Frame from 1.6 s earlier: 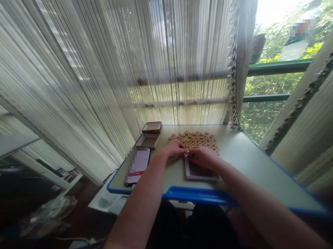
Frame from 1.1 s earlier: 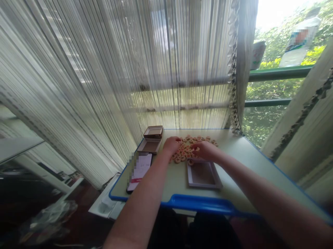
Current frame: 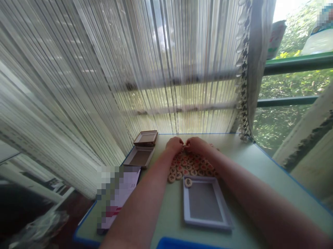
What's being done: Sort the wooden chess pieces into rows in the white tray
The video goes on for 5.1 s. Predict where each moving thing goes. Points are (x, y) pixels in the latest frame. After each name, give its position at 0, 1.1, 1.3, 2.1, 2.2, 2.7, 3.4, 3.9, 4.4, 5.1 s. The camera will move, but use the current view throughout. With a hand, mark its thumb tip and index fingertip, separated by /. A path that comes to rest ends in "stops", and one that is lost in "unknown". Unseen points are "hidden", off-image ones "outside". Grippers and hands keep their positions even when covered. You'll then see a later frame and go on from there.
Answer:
round wooden chess piece: (185, 146) (195, 184) (194, 201) (193, 196) (193, 195) (191, 194) (188, 199) stops
left hand: (181, 146)/(183, 145) (187, 169)/(190, 166) (184, 180)/(187, 177) (180, 177)/(186, 175) (178, 177)/(186, 175) (179, 178)/(185, 175) (174, 163)/(182, 155) (162, 156)/(165, 151) (165, 157)/(167, 154) (167, 149)/(169, 144)
right hand: (185, 148)/(187, 147) (195, 187)/(191, 184) (196, 205)/(190, 198) (192, 197)/(191, 194) (192, 196)/(191, 192) (199, 188)/(192, 187) (203, 175)/(197, 170) (197, 181)/(197, 182) (195, 180)/(196, 180) (172, 149)/(171, 148)

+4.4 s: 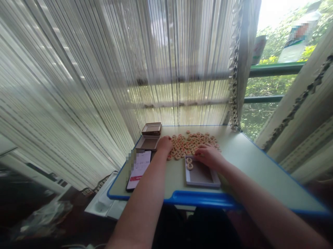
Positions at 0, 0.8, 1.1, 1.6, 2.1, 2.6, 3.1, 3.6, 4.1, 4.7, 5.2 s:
round wooden chess piece: hidden (173, 137) (173, 136) (185, 139) (193, 155) (197, 159) (194, 162) (194, 160) (189, 161) (187, 158) (187, 159)
left hand: (169, 142)/(171, 140) (170, 137)/(172, 134) (171, 138)/(173, 135) (175, 135)/(178, 132) (182, 153)/(184, 152) (185, 158)/(185, 157) (185, 158)/(186, 159) (185, 159)/(187, 159) (185, 158)/(187, 159) (182, 155)/(186, 157) (182, 155)/(185, 156)
right hand: (195, 157)/(195, 157) (175, 137)/(174, 136) (175, 138)/(174, 137) (185, 140)/(184, 138) (194, 158)/(192, 157) (200, 163)/(196, 161) (197, 167)/(192, 165) (197, 165)/(194, 164) (196, 168)/(194, 167) (190, 162)/(188, 159) (188, 162)/(186, 161)

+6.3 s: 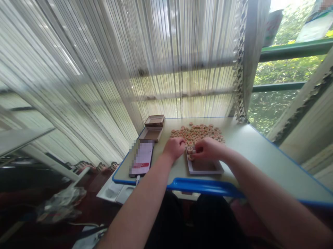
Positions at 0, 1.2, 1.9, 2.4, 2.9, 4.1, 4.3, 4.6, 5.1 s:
left hand: (183, 143)/(186, 144) (183, 132)/(184, 133) (193, 139)/(193, 139) (190, 137)/(192, 137) (190, 138)/(193, 138) (190, 135)/(192, 133) (190, 135)/(192, 133) (191, 136)/(192, 135) (191, 137)/(194, 137)
right hand: (193, 156)/(199, 155) (200, 138)/(197, 139) (206, 136)/(205, 138) (211, 138)/(214, 138) (214, 136)/(216, 136) (203, 138)/(205, 136) (203, 137)/(204, 137) (201, 137)/(200, 135) (200, 135)/(200, 134)

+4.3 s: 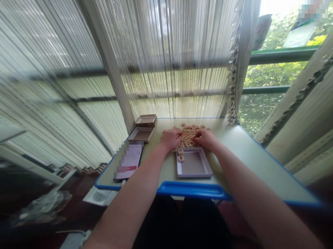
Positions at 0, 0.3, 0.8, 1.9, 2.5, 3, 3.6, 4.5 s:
left hand: (181, 137)/(183, 135) (181, 138)/(184, 137) (182, 139)/(185, 139) (181, 137)/(181, 136) (180, 136)/(181, 136) (175, 146)/(179, 145) (177, 145)/(175, 144) (173, 142)/(176, 142)
right hand: (194, 139)/(195, 139) (192, 139)/(191, 137) (191, 137)/(191, 136) (195, 141)/(193, 139) (193, 145)/(191, 144) (194, 145)/(191, 144) (190, 145)/(188, 144) (189, 145)/(190, 143)

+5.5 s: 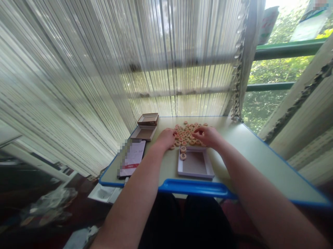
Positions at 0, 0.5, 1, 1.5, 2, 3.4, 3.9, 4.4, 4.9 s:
left hand: (173, 136)/(177, 135) (164, 138)/(168, 133) (162, 132)/(167, 128) (161, 137)/(166, 132) (163, 135)/(170, 130) (166, 133)/(168, 132) (165, 134)/(169, 134) (165, 135)/(165, 135) (165, 135)/(165, 135)
right hand: (193, 136)/(194, 136) (201, 135)/(210, 132) (203, 137)/(211, 131) (192, 139)/(190, 138) (191, 143)/(190, 141) (171, 131)/(168, 131) (171, 132)/(168, 133) (170, 134)/(169, 135) (170, 136)/(168, 138)

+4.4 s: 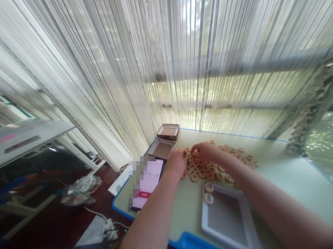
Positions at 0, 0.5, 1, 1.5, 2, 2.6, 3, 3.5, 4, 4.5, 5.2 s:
left hand: (187, 156)/(187, 154) (187, 155)/(187, 155) (186, 163)/(187, 162) (184, 162)/(185, 160) (190, 175)/(188, 171) (201, 172)/(201, 170) (204, 177)/(203, 173) (205, 174)/(206, 171) (216, 173)/(216, 169) (219, 168)/(213, 164) (218, 168)/(214, 162)
right hand: (194, 155)/(191, 154) (193, 158)/(190, 158) (193, 164)/(189, 162) (193, 162)/(188, 160) (206, 167)/(202, 166) (228, 184)/(220, 181) (227, 189)/(216, 187) (254, 169)/(249, 164) (236, 167)/(229, 163) (241, 169)/(232, 165) (234, 170)/(227, 166)

